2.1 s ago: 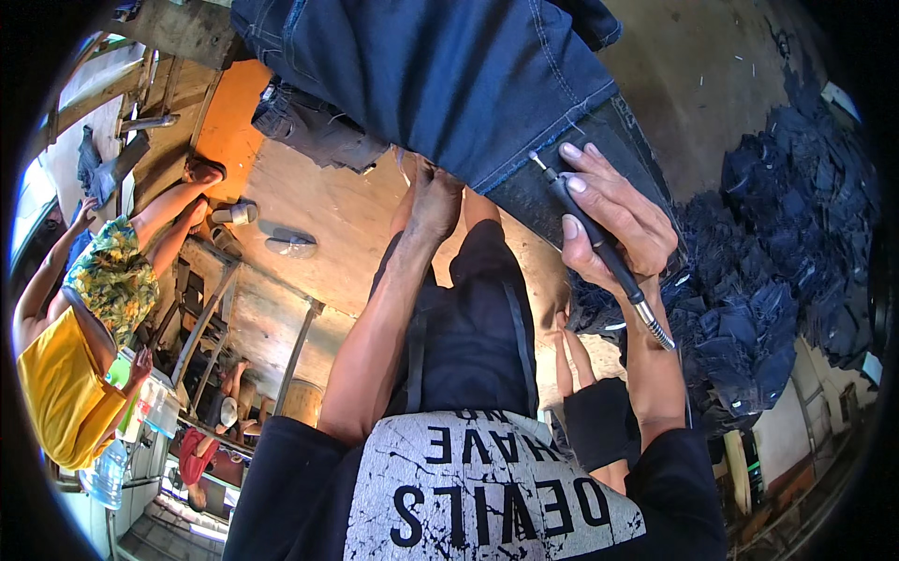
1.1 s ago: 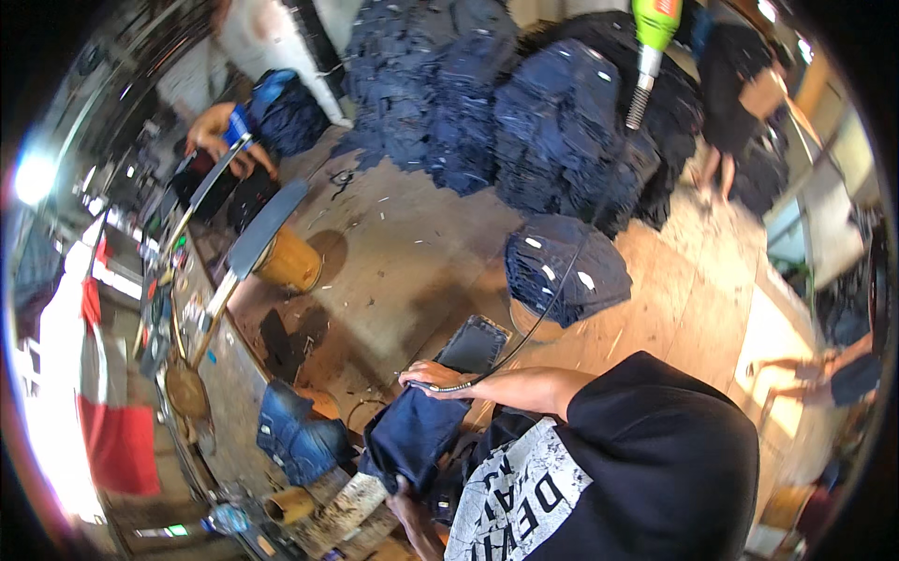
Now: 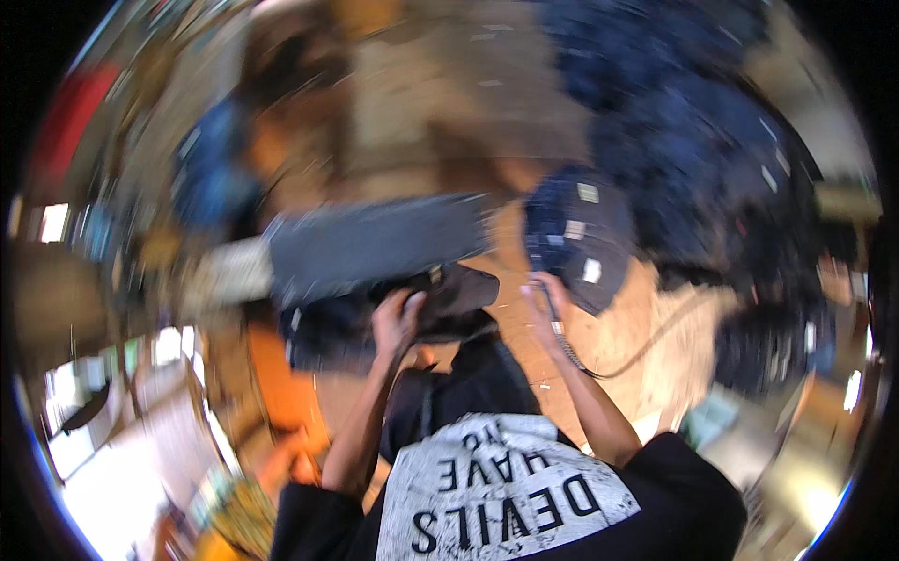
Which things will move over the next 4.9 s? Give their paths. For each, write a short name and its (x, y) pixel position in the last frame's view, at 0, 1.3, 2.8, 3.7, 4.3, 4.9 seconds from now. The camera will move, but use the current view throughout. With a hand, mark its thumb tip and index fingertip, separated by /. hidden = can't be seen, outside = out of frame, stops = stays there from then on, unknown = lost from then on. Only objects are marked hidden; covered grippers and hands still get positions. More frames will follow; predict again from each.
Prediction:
black pen-shaped rotary tool with cable: (551, 306) (601, 269) (367, 256) (425, 216) (363, 249) (360, 249)
dark blue denim shorts: (407, 306) (304, 341) stops
dark blue denim shorts: (579, 238) (578, 227) (379, 244) (356, 245) stops
left hand: (420, 298)/(416, 292) (347, 380)/(337, 370) (299, 241)/(294, 206) (342, 252)/(321, 240) (337, 255)/(303, 235) (333, 251)/(300, 238)
right hand: (527, 285)/(533, 274) (581, 242)/(601, 237) (341, 264)/(344, 238) (407, 207)/(401, 202) (356, 252)/(340, 240) (356, 253)/(339, 241)

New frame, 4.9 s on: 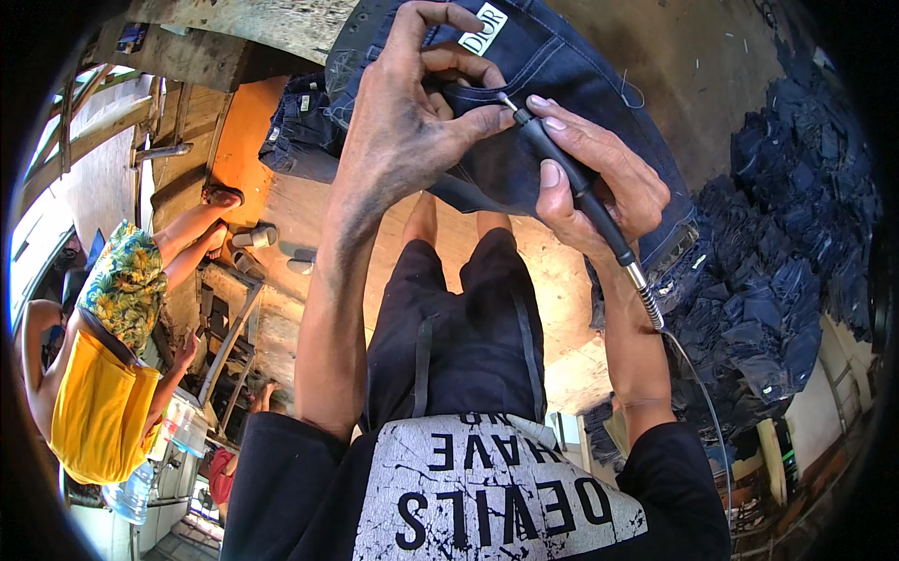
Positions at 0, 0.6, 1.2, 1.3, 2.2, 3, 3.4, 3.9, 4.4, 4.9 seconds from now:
black pen-shaped rotary tool with cable: (569, 171) (575, 169) (584, 161) (585, 158) (600, 155) (608, 144) (603, 157) (663, 227) (661, 174) (627, 270)
dark blue denim shorts: (527, 112) (526, 112) (529, 109) (529, 110) (528, 110) (524, 102) (520, 108) (447, 94) (445, 91) (440, 130)
left hand: (515, 116)/(469, 33) (515, 116)/(458, 29) (497, 113)/(452, 25) (500, 111)/(455, 21) (498, 121)/(464, 30) (499, 118)/(492, 39) (499, 123)/(479, 41) outside (536, 194)/(509, 165) (522, 200)/(487, 170)
right hand: (547, 159)/(550, 121) (551, 156)/(557, 117) (561, 146)/(567, 110) (563, 143)/(569, 107) (573, 136)/(583, 104) (581, 117)/(593, 87) (581, 133)/(588, 99) (633, 180)/(651, 154) (597, 141)/(644, 99) (592, 228)/(591, 207)

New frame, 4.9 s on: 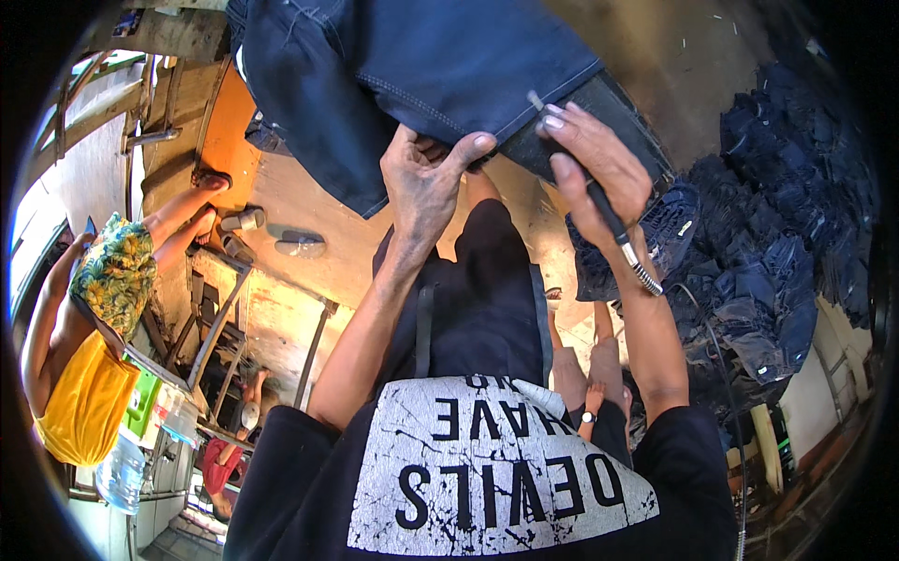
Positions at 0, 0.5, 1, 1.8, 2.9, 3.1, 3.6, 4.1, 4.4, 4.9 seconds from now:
black pen-shaped rotary tool with cable: (593, 189) (568, 204) (571, 195) (585, 184) (589, 209) (587, 209) (594, 204) (601, 192) (607, 188) (614, 176)
dark blue denim shorts: (407, 77) (422, 84) (422, 86) (422, 82) (442, 82) (445, 83) (446, 83) (439, 76) stops
left hand: (486, 137)/(454, 114) (484, 137)/(455, 111) (484, 140)/(454, 112) (484, 144)/(450, 115) (473, 140)/(473, 128) (470, 144)/(468, 133) (467, 144)/(468, 132) (462, 143)/(460, 137) stops
right hand: (553, 150)/(548, 126) (539, 180)/(536, 157) (546, 174)/(545, 149) (559, 165)/(565, 139) (568, 190)/(564, 167) (562, 191)/(560, 167) (570, 185)/(569, 161) (579, 173)/(578, 145) (584, 169)/(585, 139) (592, 157)/(598, 128)

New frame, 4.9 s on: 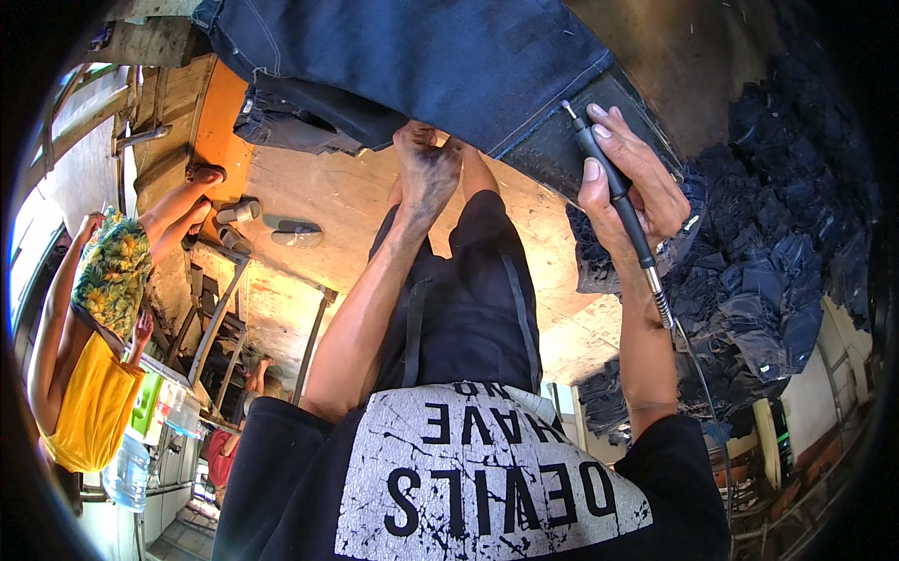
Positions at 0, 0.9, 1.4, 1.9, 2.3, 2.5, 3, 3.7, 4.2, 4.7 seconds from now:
black pen-shaped rotary tool with cable: (612, 182) (625, 170) (615, 180) (605, 199) (589, 212) (585, 224) (603, 143) (638, 124) (766, 211) (571, 158)
dark blue denim shorts: (414, 65) (414, 65) (415, 69) (421, 74) (418, 68) (408, 58) outside (418, 27) (684, 172) (458, 9)
left hand: (448, 134)/(447, 135) (452, 141)/(451, 134) (458, 142)/(448, 139) (456, 143)/(454, 136) (462, 137)/(454, 137) (457, 134)/(446, 135) (242, 83)/(209, 70) (277, 45)/(251, 41) (567, 91)/(548, 80) outside
right hand: (589, 160)/(595, 128) (607, 148)/(616, 113) (598, 157)/(601, 124) (585, 177)/(584, 146) (564, 191)/(561, 165) (568, 193)/(563, 167) (536, 102)/(591, 66) (609, 82)/(634, 69) (770, 180)/(780, 180) (509, 116)/(526, 87)

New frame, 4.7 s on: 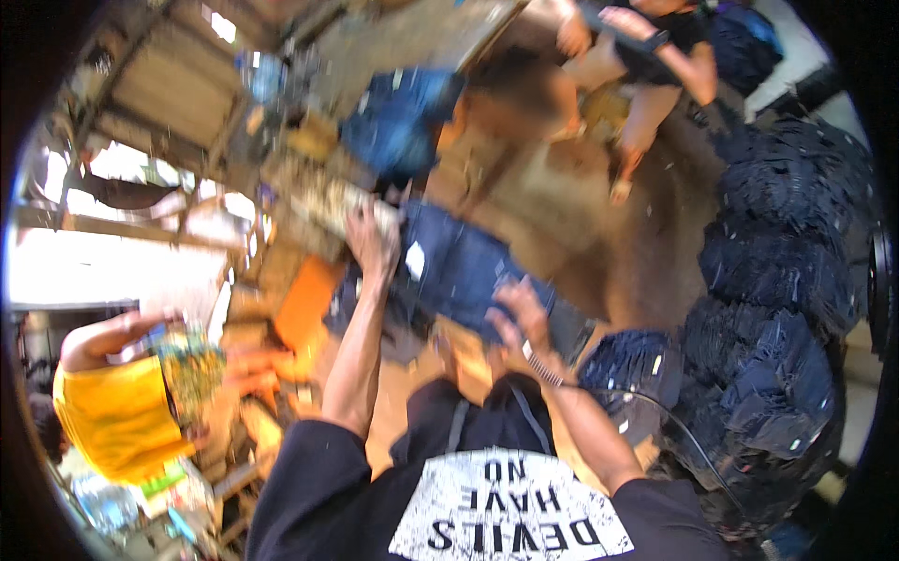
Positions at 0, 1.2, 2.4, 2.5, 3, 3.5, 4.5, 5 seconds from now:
black pen-shaped rotary tool with cable: (523, 330) (473, 298) (390, 273) (376, 268) (366, 260) (413, 276) (415, 265) (419, 272)
dark blue denim shorts: (466, 269) (441, 269) (372, 253) (360, 249) (346, 241) (385, 256) (383, 248) (387, 255)
left hand: (399, 219)/(380, 204) (440, 294)/(410, 263) (376, 271)/(345, 242) (366, 267)/(334, 239) (354, 260)/(322, 235) (393, 279)/(357, 251) (396, 280)/(377, 249) (400, 284)/(385, 254)
right hand: (493, 315)/(496, 300) (462, 293)/(460, 277) (383, 271)/(378, 259) (369, 266)/(364, 254) (361, 259)/(355, 245) (406, 272)/(398, 258) (405, 264)/(409, 252) (405, 270)/(411, 257)

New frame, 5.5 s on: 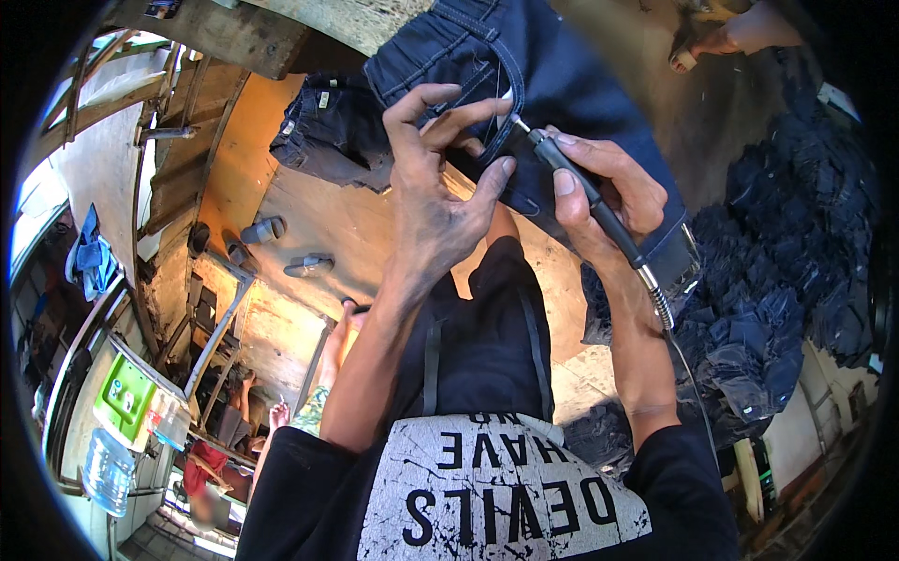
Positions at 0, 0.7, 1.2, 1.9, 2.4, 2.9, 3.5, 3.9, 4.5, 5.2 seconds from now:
black pen-shaped rotary tool with cable: (584, 194) (610, 202) (622, 214) (638, 247) (618, 277) (620, 276) (629, 270) (637, 262) (640, 277) (625, 277)
dark blue denim shorts: (534, 109) (489, 74) (491, 76) (481, 84) (501, 117) (503, 129) stops
left hand: (519, 168)/(459, 94) (465, 88)/(373, 78) (550, 186)/(515, 154) (536, 209)/(500, 222) (544, 223)/(537, 224) (543, 225)/(536, 226) (542, 226)/(533, 227) (537, 224)/(530, 226) (533, 228)/(520, 216) (513, 184)/(506, 175)
right hand: (561, 168)/(565, 140) (570, 178)/(591, 149) (592, 195)/(594, 168) (616, 231)/(625, 201) (603, 261)/(603, 244) (603, 258)/(603, 242) (611, 250)/(614, 231) (620, 243)/(626, 222) (622, 255)/(624, 233) (608, 259)/(606, 241)

